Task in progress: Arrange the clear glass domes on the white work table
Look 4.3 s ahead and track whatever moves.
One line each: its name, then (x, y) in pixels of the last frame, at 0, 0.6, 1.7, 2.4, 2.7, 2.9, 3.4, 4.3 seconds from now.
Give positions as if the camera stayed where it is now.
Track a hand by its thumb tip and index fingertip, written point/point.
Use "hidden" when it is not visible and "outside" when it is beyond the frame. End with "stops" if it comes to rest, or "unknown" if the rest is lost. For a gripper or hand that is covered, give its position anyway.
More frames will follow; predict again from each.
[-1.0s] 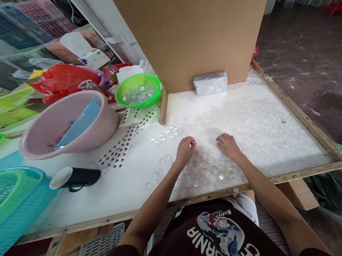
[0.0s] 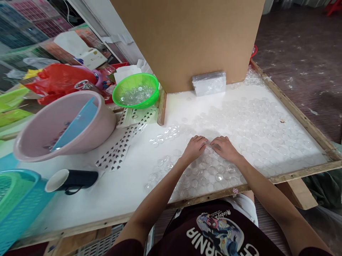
left hand: (205, 145)/(209, 143) (206, 155)/(210, 152) (184, 144)/(195, 140) (199, 132)/(195, 121) (200, 129)/(197, 118) (200, 125)/(197, 115) (202, 125)/(199, 115) (216, 133)/(216, 121)
right hand: (214, 147)/(210, 147) (209, 153)/(209, 152) (211, 151)/(210, 151) (213, 146)/(211, 146) (212, 145)/(210, 145) (213, 144)/(211, 145) (214, 141)/(212, 142) (221, 134)/(219, 135)

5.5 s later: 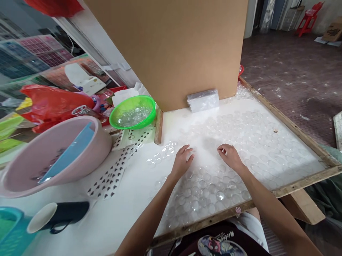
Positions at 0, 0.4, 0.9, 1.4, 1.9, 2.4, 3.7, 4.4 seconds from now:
clear glass dome: hidden (197, 151) (198, 146) (196, 143) (196, 141) hidden hidden hidden
left hand: (192, 154)/(193, 149) (197, 152)/(200, 149) (198, 148)/(201, 148) (196, 144)/(199, 141) (195, 143)/(198, 137) (196, 158)/(197, 155) (184, 170)/(188, 166) (183, 173)/(188, 167)
right hand: (219, 150)/(218, 152) (219, 152)/(217, 154) (218, 153)/(216, 154) (218, 155)/(216, 155) (219, 159)/(215, 156) (220, 157)/(216, 153) (199, 166)/(197, 163) (201, 158)/(195, 156)

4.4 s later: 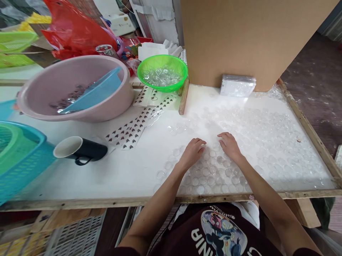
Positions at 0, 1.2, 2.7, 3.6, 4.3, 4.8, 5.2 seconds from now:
clear glass dome: hidden (214, 152) (211, 146) (219, 142) hidden hidden hidden
left hand: (201, 148)/(207, 145) (204, 145)/(207, 142) (210, 145)/(210, 144) (209, 150)/(212, 148) (205, 148)/(208, 147) (202, 147)/(207, 145) (201, 147)/(207, 146)
right hand: (221, 141)/(216, 137) (213, 155)/(210, 152) (211, 150)/(208, 142) (220, 143)/(215, 142) (212, 158)/(209, 156) (223, 146)/(218, 143) (220, 149)/(217, 146)

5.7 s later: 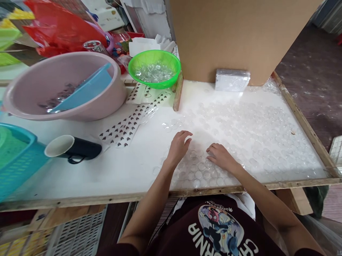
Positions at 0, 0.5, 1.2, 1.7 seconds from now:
left hand: (189, 139)/(194, 136) (200, 153)/(205, 153) (185, 139)/(189, 136) (186, 140)/(190, 135)
right hand: (208, 157)/(206, 153) (213, 149)/(211, 146) (202, 153)/(197, 152) (203, 152)/(199, 152)

